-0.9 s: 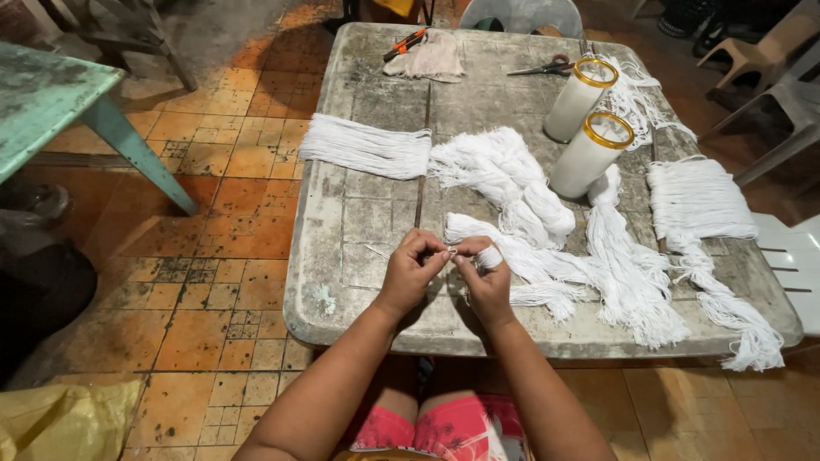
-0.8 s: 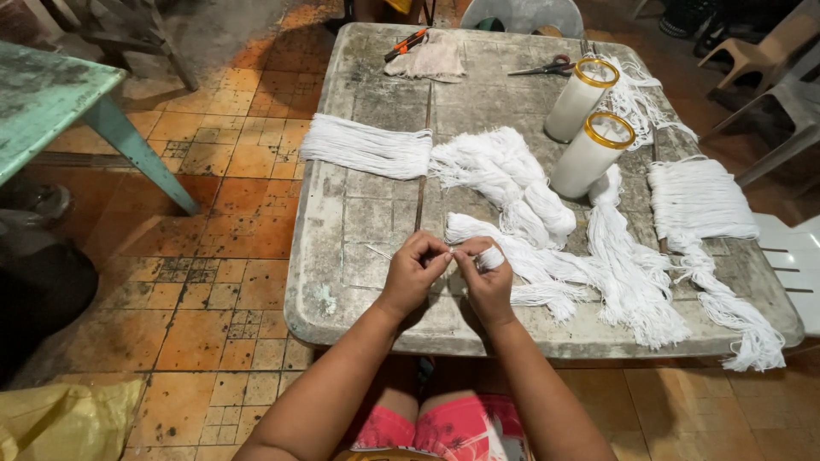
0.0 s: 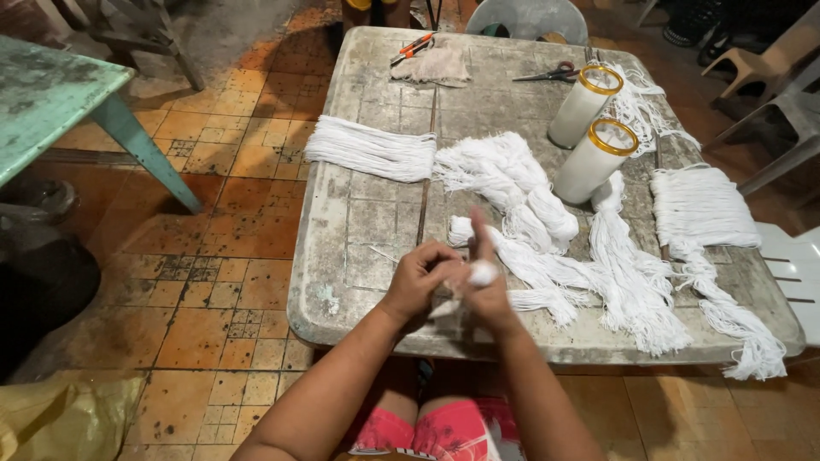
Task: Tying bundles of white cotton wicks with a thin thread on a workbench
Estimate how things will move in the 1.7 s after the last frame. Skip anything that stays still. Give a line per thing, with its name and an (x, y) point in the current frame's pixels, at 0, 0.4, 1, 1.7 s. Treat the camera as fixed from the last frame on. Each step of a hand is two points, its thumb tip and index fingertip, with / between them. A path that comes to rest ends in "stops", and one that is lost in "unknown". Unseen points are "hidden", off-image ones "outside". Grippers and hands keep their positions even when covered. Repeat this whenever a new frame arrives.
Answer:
small bundle of white cotton wicks: (523, 300) (692, 248) hidden hidden
left hand: (463, 263)/(463, 260) (450, 254)/(454, 253) (460, 242)/(450, 241) (320, 205)/(327, 207)
right hand: (462, 270)/(462, 266) (663, 207)/(691, 190) (478, 238)/(474, 225) (470, 238)/(465, 233)

